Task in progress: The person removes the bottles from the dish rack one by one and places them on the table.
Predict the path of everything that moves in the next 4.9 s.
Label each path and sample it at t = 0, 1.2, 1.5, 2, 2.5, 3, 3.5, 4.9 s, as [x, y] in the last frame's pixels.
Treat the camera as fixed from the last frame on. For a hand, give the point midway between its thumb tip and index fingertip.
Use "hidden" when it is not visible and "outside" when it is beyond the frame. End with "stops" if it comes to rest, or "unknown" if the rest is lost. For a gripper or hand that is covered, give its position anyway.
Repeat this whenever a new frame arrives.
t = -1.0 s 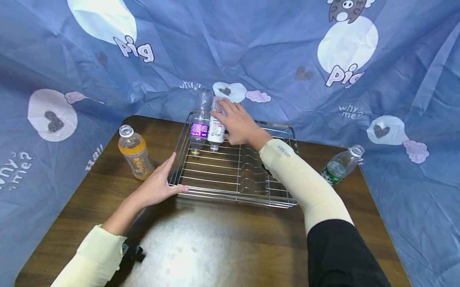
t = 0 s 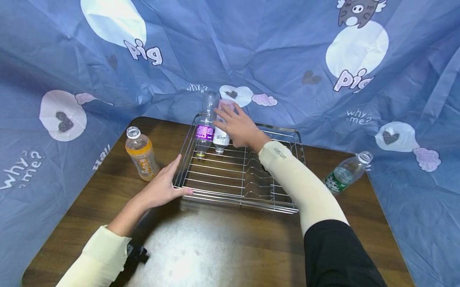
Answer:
clear plastic bottle with white and pink label: [223, 127] [223, 128] [224, 128] [224, 128] [224, 128] [227, 123] [229, 122] [235, 119]
right hand: [222, 131] [220, 131] [221, 130] [221, 131] [220, 130] [223, 125] [224, 124] [231, 120]

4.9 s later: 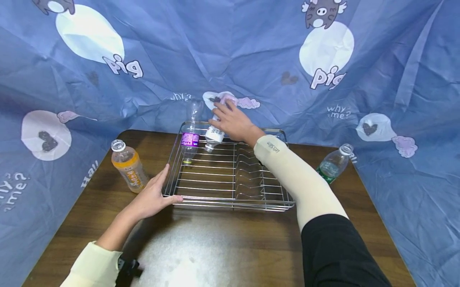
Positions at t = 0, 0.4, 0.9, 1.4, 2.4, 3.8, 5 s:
clear plastic bottle with white and pink label: [219, 124] [221, 122] [226, 122] [230, 119] [232, 119] stops
right hand: [216, 125] [218, 123] [222, 123] [227, 121] [227, 121] [227, 124] [234, 122]

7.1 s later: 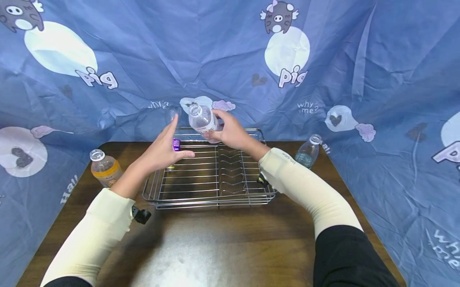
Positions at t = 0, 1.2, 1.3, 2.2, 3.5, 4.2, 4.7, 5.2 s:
clear plastic bottle with white and pink label: [206, 123] [205, 127] [205, 127] [203, 130] [195, 132] [186, 130] [181, 130] [173, 129]
left hand: [187, 134] [201, 132] [204, 132] [203, 137] [198, 140] [190, 139] [186, 140] [179, 138]
right hand: [205, 125] [204, 126] [204, 127] [202, 132] [211, 128] [221, 128] [227, 129] [227, 130]

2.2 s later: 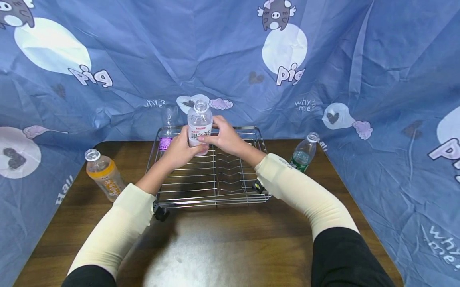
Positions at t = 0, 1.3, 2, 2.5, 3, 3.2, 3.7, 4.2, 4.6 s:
clear plastic bottle with white and pink label: [200, 129] [192, 131] [183, 129] [178, 129] [170, 128] [168, 124] [159, 122] [151, 119] [143, 119]
left hand: [200, 136] [195, 138] [187, 138] [183, 139] [176, 137] [173, 134] [164, 132] [156, 128] [150, 128]
right hand: [199, 130] [209, 127] [218, 127] [224, 128] [225, 129] [223, 129] [229, 129] [231, 129] [232, 130]

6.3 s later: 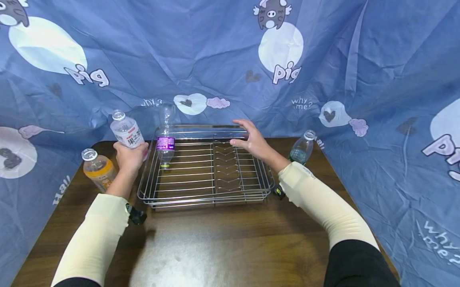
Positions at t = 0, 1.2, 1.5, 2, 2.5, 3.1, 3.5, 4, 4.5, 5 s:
clear plastic bottle with white and pink label: [129, 136] [136, 149] [137, 150] [139, 150] [146, 151] stops
left hand: [138, 142] [142, 155] [143, 156] [139, 154] [131, 144] [134, 133] [137, 128] [139, 123] [145, 119] [151, 118]
right hand: [229, 131] [231, 134] [233, 132] [236, 132] [236, 133] [239, 135] [246, 138] [252, 144] [256, 148] [258, 151]

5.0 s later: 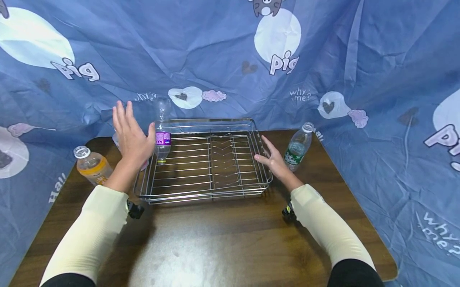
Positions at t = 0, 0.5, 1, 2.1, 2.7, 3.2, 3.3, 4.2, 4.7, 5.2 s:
left hand: [144, 114] [152, 112] [161, 109] [165, 120] [162, 120] [165, 123] [165, 123] [166, 124] [166, 126] [165, 131]

